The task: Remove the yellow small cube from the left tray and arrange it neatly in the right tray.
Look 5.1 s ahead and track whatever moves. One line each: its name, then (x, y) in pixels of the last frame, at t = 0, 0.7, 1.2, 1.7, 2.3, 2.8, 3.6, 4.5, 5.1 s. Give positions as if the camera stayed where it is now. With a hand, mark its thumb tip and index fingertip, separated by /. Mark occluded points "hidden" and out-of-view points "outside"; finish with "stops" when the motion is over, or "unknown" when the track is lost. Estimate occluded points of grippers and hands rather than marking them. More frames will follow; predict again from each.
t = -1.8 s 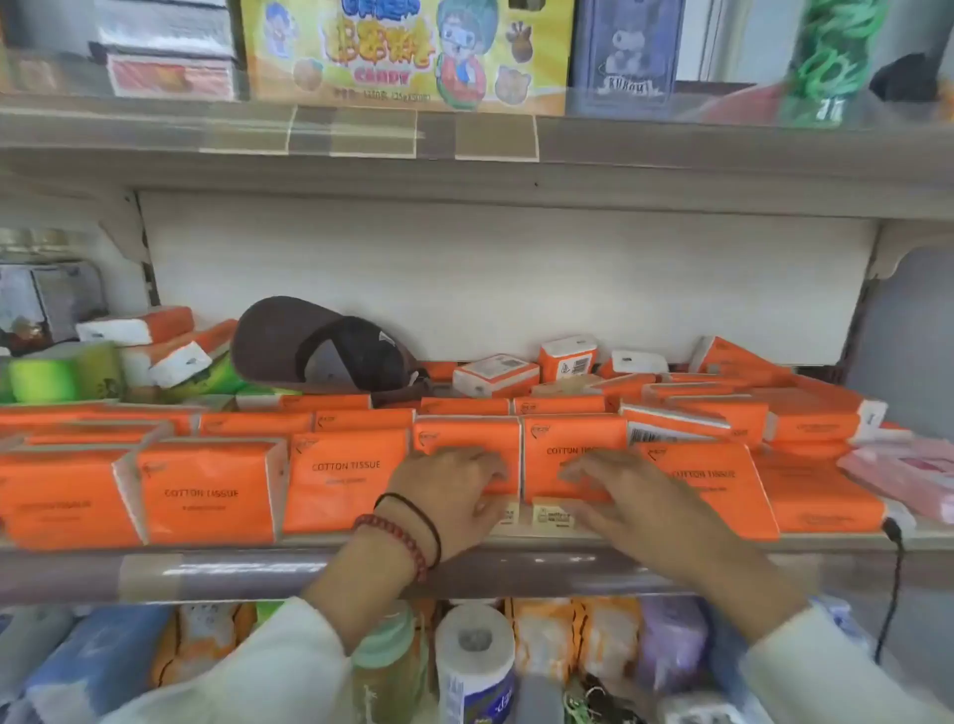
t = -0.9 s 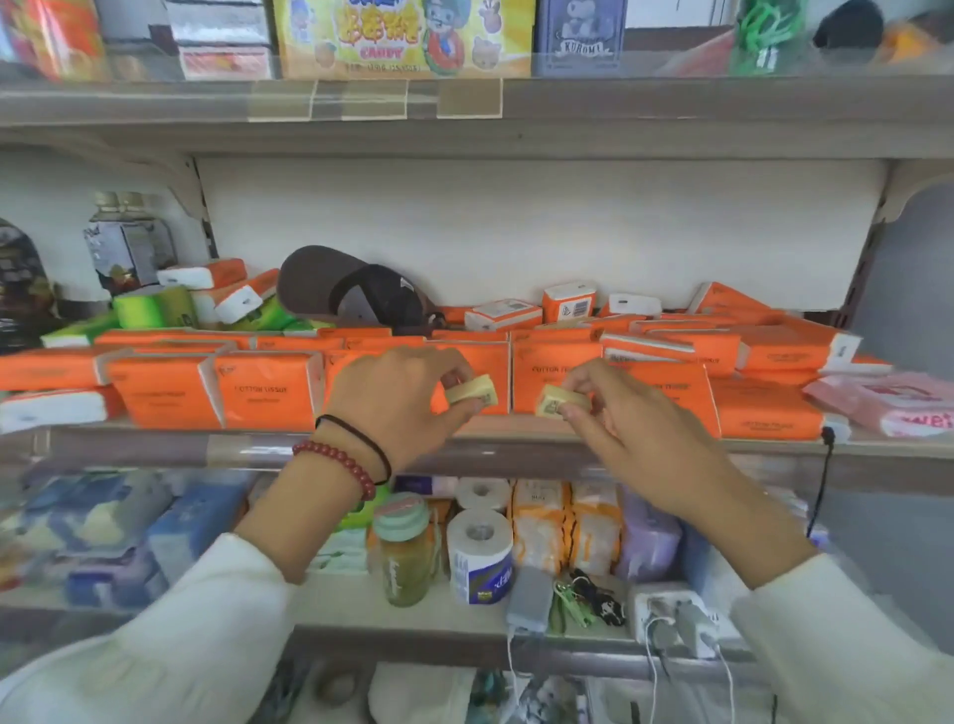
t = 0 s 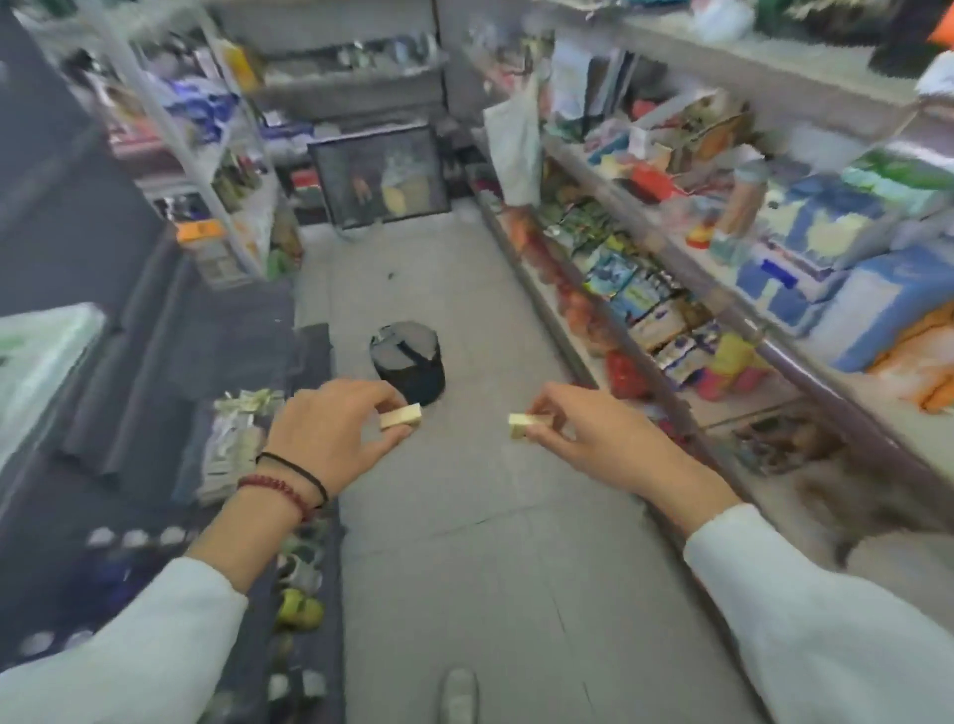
small yellow eraser: (401, 417) (336, 369) (320, 280) (328, 202) (320, 194) (254, 206) (241, 290) (258, 293) (258, 250)
small yellow eraser: (526, 425) (405, 343) (377, 263) (384, 205) (357, 190) (291, 192) (247, 261) (263, 286) (258, 244)
left hand: (410, 431)/(400, 416) (340, 369)/(337, 364) (325, 277)/(320, 277) (331, 199)/(329, 200) (326, 187)/(321, 190) (260, 199)/(255, 202) (243, 282)/(237, 289) (262, 289)/(258, 288) (256, 245)/(253, 244)
right hand: (521, 428)/(525, 416) (404, 344)/(407, 341) (374, 264)/(377, 263) (381, 205)/(384, 205) (357, 188)/(356, 188) (291, 189)/(289, 191) (248, 259)/(244, 260) (266, 282)/(262, 283) (260, 240)/(257, 240)

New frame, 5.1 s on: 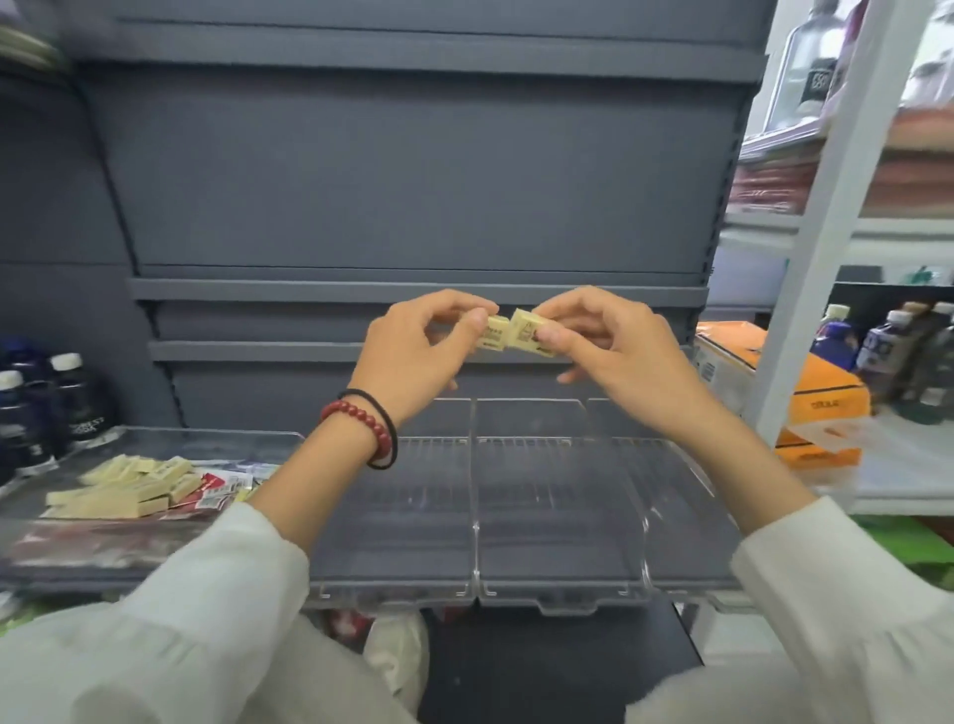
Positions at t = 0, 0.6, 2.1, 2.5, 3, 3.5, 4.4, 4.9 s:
small yellow eraser: (493, 333) (554, 331) (608, 446) (600, 435) stops
small yellow eraser: (529, 331) (561, 321) (608, 436) (601, 426) stops
left hand: (485, 311)/(499, 311) (552, 331)/(551, 311) (568, 415)/(561, 415) (563, 414)/(562, 411) (564, 412)/(565, 409) (563, 378)/(557, 382) (307, 448)/(305, 454) (180, 496)/(168, 471)
right hand: (541, 326)/(535, 319) (564, 327)/(573, 318) (609, 449)/(611, 438) (603, 439)/(611, 424) (597, 433)/(607, 425) (620, 405)/(624, 406) (357, 422)/(359, 422) (268, 455)/(270, 454)

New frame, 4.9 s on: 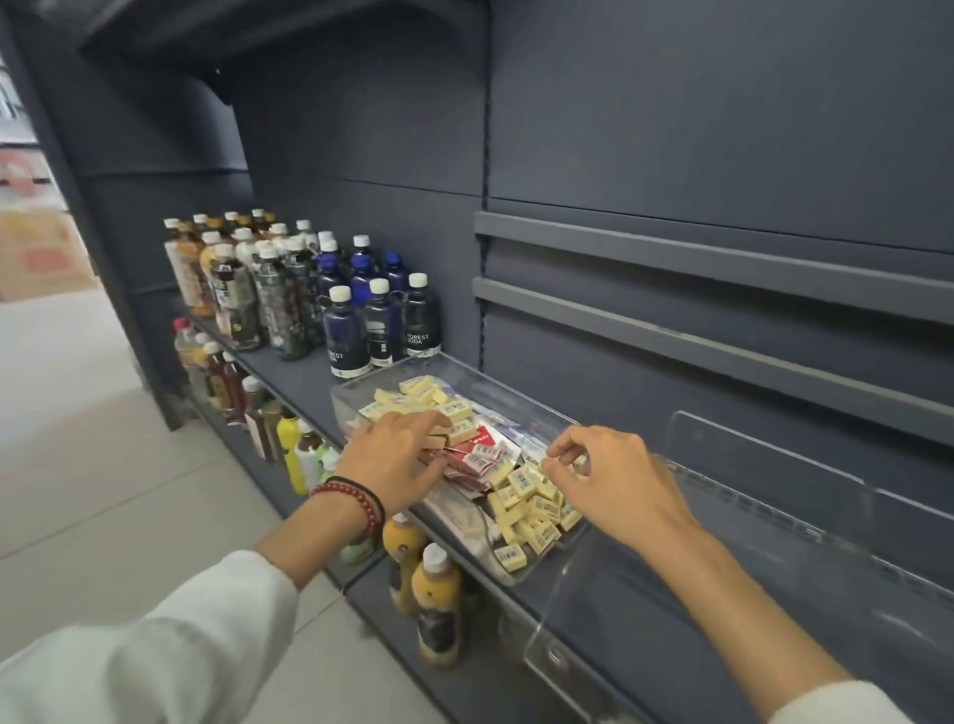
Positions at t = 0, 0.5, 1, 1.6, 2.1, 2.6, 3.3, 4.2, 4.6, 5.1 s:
small yellow eraser: hidden hidden hidden hidden hidden (479, 387) outside outside outside outside
left hand: (451, 453)/(450, 420) (448, 436)/(441, 387) (448, 442)/(437, 399) (455, 447)/(445, 410) (464, 434)/(449, 412) (494, 387)/(479, 388) outside outside outside outside
right hand: (543, 454)/(545, 451) (536, 438)/(540, 427) (535, 449)/(540, 434) (529, 458)/(534, 444) (544, 461)/(545, 450) (645, 424)/(643, 417) outside outside outside outside

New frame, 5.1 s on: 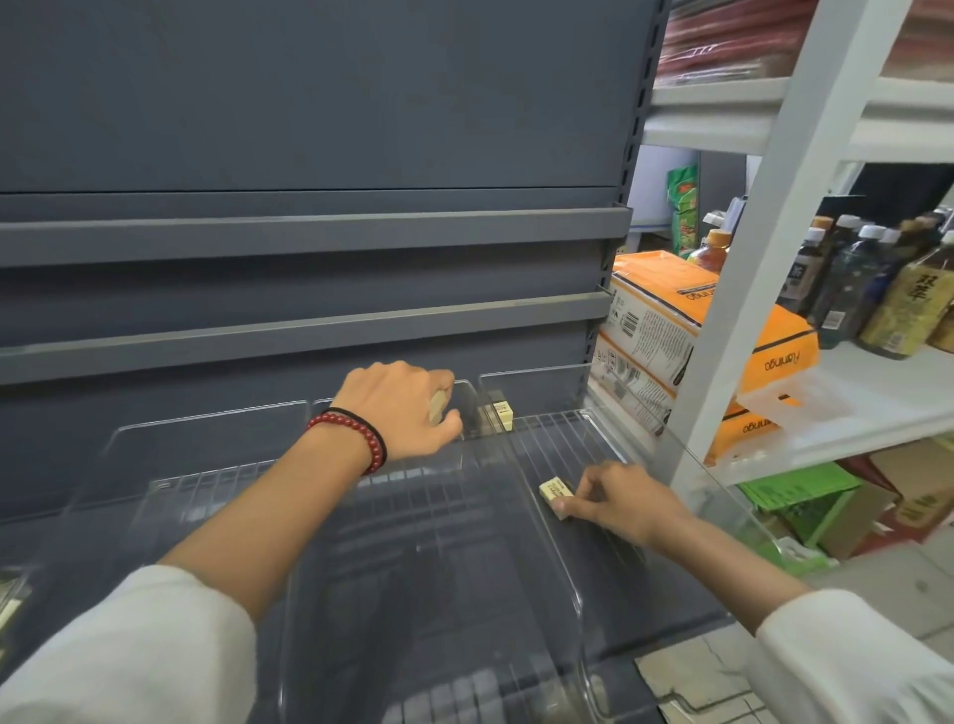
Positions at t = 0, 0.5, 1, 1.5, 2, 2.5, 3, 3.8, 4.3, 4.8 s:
small yellow eraser: (556, 494) (551, 498) (536, 419) (520, 417) stops
small yellow eraser: (438, 405) (435, 404) (428, 371) (423, 384) (440, 377) (436, 380) (466, 359) (547, 413) (533, 408) (516, 410)
small yellow eraser: hidden hidden hidden hidden hidden hidden (399, 391) (434, 384) (443, 393) (424, 388)
left hand: (456, 405)/(436, 402) (453, 404)/(432, 402) (447, 370)/(430, 374) (437, 383)/(425, 383) (456, 385)/(445, 356) (444, 400)/(438, 358) (413, 394)/(388, 403) (452, 385)/(425, 370) (456, 409)/(425, 390) (432, 400)/(413, 381)
right hand: (553, 503)/(582, 508) (553, 506)/(552, 483) (540, 422)/(549, 409) (527, 419)/(533, 411) (468, 387)/(470, 368) (437, 393)/(447, 374) (464, 375)/(469, 348) (544, 421)/(543, 403) (529, 416)/(544, 394) (520, 401)/(529, 388)

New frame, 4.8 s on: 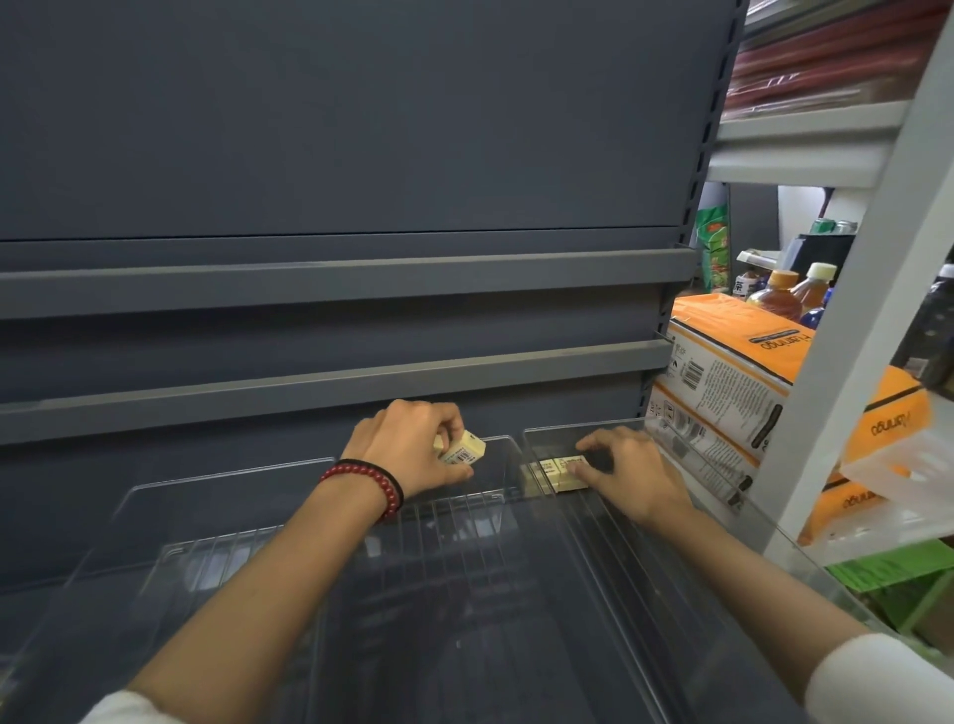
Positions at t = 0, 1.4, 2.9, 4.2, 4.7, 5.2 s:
small yellow eraser: (465, 448) (561, 440) (594, 532) (560, 501) stops
small yellow eraser: hidden (454, 444) (489, 440) (499, 379) (511, 381) (532, 427)
small yellow eraser: hidden hidden (466, 441) (457, 423) stops
left hand: (475, 462)/(453, 440) (455, 463)/(468, 440) (508, 467)/(504, 437) (507, 376)/(492, 366) (524, 381)/(498, 351) (549, 424)/(521, 380)
right hand: (568, 461)/(577, 445) (570, 461)/(561, 431) (587, 550)/(599, 515) (516, 413)/(511, 347) (512, 417)/(497, 343) (525, 449)/(518, 404)

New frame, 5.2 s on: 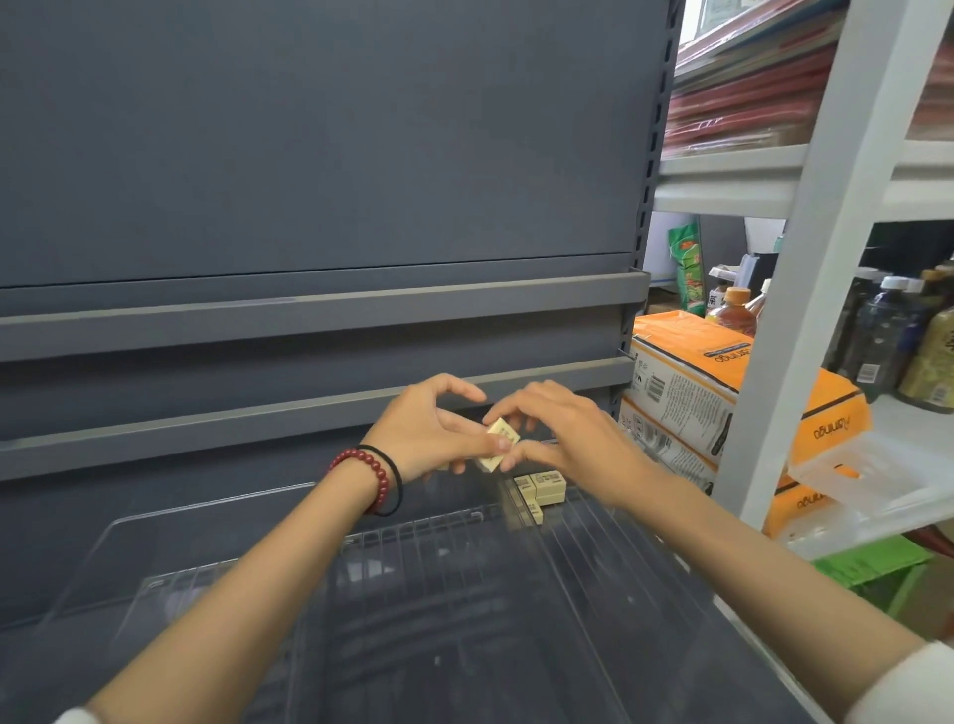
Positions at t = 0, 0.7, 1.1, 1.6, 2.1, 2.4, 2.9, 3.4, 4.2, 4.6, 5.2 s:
small yellow eraser: (498, 443) (547, 487) (529, 488) (533, 499) (535, 504) (535, 504) (535, 504) (535, 504) (535, 504) (535, 504) hidden
small yellow eraser: (430, 444) (431, 447) (412, 443) (418, 428) (465, 422) (502, 423) (579, 465) (559, 507) (554, 525) (554, 525) hidden
left hand: (514, 440)/(489, 399) (430, 463)/(462, 434) (422, 452)/(447, 421) (439, 428)/(449, 419) (464, 414)/(462, 402) (493, 419)/(483, 416) (468, 488)/(454, 489) (439, 506)/(422, 512) (223, 560)/(227, 535) outside outside
right hand: (494, 465)/(486, 422) (546, 505)/(558, 488) (529, 506)/(540, 486) (536, 510)/(534, 496) (509, 465)/(521, 427) (496, 455)/(513, 423) (586, 471)/(591, 454) (569, 511)/(571, 498) (333, 468)/(334, 472) (6, 637)/(17, 644) outside

